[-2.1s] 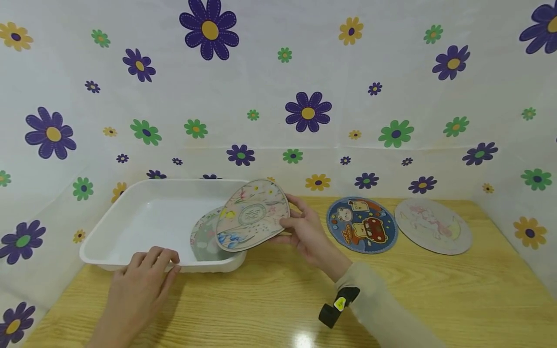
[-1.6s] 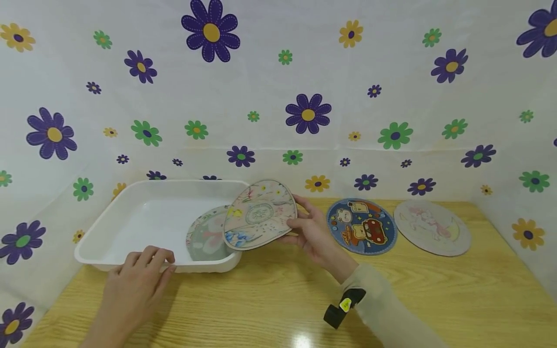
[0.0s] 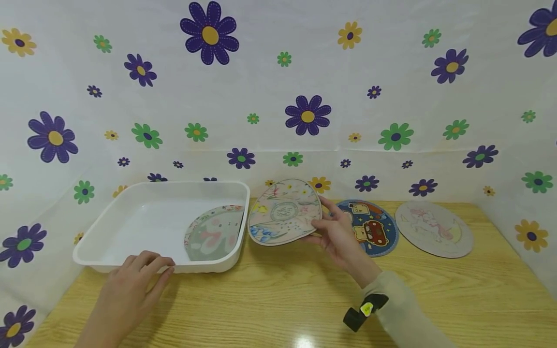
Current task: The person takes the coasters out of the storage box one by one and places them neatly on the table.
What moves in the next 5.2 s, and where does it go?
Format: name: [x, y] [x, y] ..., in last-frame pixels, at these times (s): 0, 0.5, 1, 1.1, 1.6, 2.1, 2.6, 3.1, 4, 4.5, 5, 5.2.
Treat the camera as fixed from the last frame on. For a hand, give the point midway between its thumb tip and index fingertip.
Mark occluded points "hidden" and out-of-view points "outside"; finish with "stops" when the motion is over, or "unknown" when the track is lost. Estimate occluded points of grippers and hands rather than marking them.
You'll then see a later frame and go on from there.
pastel coaster with central ring: [285, 212] [287, 214] [286, 215] [285, 215] [285, 218] [286, 218] [288, 222] [289, 223] [290, 225] stops
right hand: [304, 205] [305, 206] [302, 208] [302, 208] [300, 209] [300, 209] [301, 209] [303, 210] [309, 210] stops

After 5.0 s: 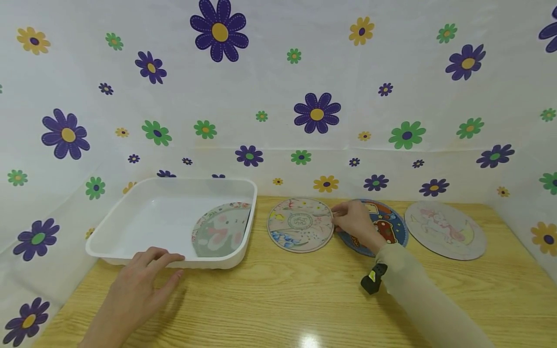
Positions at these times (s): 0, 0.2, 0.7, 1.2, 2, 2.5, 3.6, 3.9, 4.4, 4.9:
right hand: [320, 212] [320, 212] [323, 213] [323, 214] [320, 216] [319, 222] [315, 235] [309, 236] [294, 237] [280, 237]

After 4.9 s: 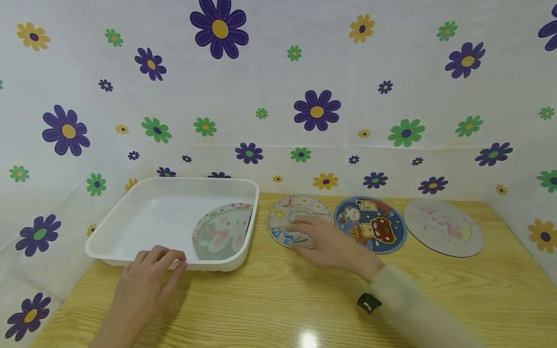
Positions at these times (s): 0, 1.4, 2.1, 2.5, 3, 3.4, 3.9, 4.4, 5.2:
right hand: [280, 234] [252, 231] [244, 227] [239, 224] [229, 231] [228, 232] [226, 228] [223, 215] [235, 213]

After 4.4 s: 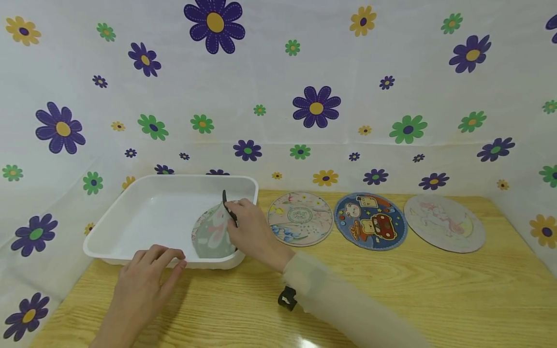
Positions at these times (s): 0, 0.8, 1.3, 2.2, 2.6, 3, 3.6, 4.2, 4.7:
green bunny coaster: [218, 228] [220, 227] [225, 226] [232, 223] [236, 221] [240, 219] [250, 217] [254, 217] [259, 217]
right hand: [222, 208] [233, 207] [241, 209] [252, 211] [256, 210] [262, 210] [271, 209] [276, 208] [281, 208]

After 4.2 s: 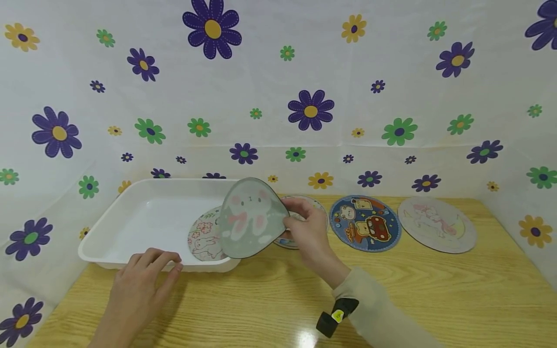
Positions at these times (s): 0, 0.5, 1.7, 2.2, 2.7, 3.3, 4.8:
green bunny coaster: [252, 217] [256, 217] [267, 220] [273, 220] [290, 223] [297, 224] [322, 231]
right hand: [274, 208] [278, 208] [292, 208] [298, 209] [312, 210] [320, 212] [344, 218]

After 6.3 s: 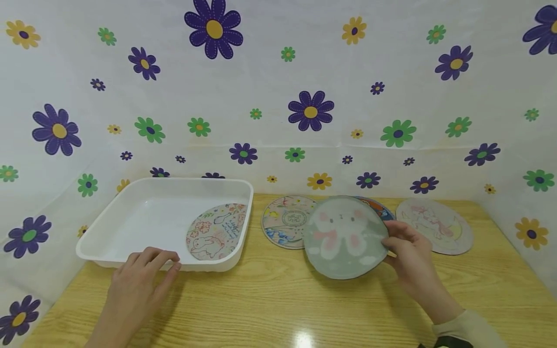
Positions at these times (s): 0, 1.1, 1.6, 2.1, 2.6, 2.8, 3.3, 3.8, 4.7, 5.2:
green bunny coaster: [346, 238] [377, 246] [391, 252] [409, 260] [425, 272] [428, 279] [427, 283] [429, 285] stops
right hand: [367, 226] [396, 236] [410, 241] [428, 248] [444, 258] [447, 264] [447, 278] [448, 278] [445, 276] [444, 275]

